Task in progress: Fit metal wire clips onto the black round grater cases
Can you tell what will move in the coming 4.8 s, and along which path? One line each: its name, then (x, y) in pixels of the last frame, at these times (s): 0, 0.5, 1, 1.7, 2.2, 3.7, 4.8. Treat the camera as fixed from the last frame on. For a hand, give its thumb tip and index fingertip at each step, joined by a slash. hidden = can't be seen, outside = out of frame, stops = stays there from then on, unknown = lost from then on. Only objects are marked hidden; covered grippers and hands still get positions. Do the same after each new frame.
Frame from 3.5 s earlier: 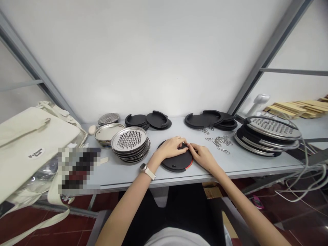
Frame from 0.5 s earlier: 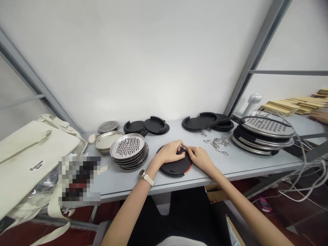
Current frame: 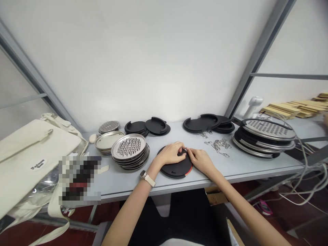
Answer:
right hand: (187, 149)/(186, 155) (187, 149)/(186, 155) (190, 147)/(191, 155) (188, 150)/(187, 157) (187, 151)/(189, 161) (187, 151)/(185, 158) (189, 148)/(194, 157)

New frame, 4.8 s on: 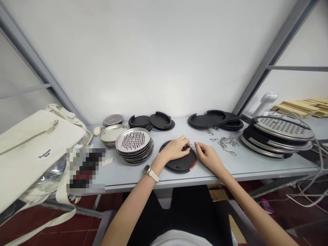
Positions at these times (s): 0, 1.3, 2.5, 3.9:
right hand: (194, 144)/(199, 153) (193, 147)/(192, 152) stops

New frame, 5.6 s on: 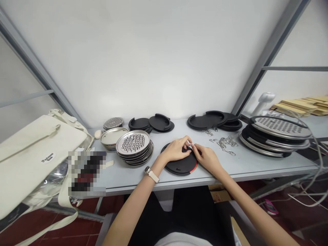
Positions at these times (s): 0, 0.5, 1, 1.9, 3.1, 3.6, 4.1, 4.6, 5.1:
right hand: (192, 147)/(193, 153) (198, 143)/(200, 151) (192, 147)/(192, 154) (193, 146)/(195, 153) (192, 148)/(192, 153) stops

